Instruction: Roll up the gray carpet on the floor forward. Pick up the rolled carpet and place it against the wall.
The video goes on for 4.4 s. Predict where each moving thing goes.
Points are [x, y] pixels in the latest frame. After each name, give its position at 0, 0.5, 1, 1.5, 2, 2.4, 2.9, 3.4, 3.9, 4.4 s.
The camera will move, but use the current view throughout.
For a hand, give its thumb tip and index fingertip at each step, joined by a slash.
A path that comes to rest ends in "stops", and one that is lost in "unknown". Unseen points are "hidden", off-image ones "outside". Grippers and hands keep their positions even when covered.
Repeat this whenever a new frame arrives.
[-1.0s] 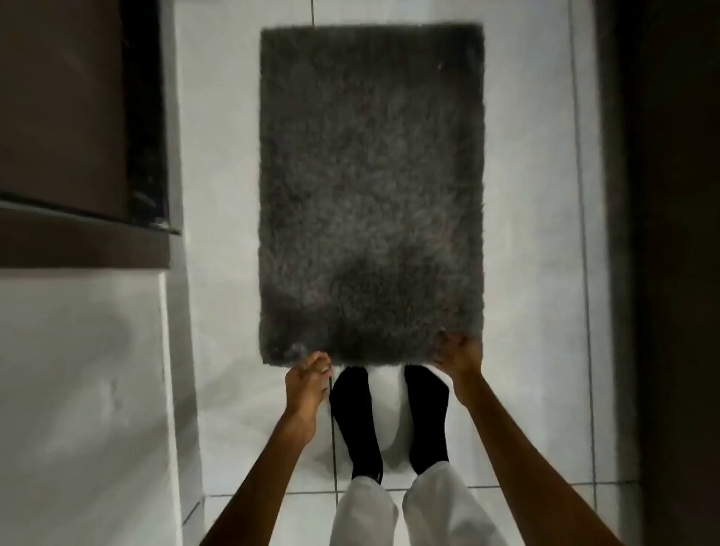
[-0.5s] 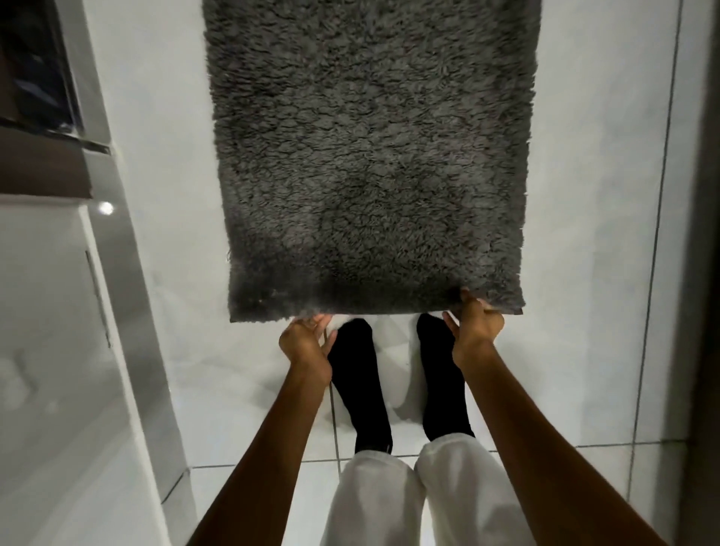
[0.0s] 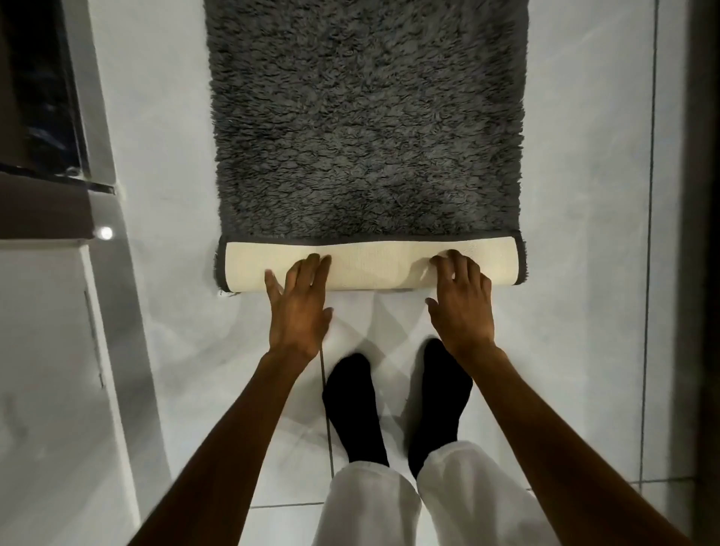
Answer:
gray shaggy carpet with cream backing: [369, 152] [366, 107] [368, 58] [370, 15] outside outside outside outside outside outside
left hand: [329, 306]/[322, 257] [319, 232]/[321, 188] [384, 151]/[355, 103] [363, 116]/[338, 48] outside outside outside outside outside outside
right hand: [433, 301]/[439, 264] [449, 223]/[442, 185] [402, 209]/[418, 169] [385, 27]/outside outside outside outside outside outside outside

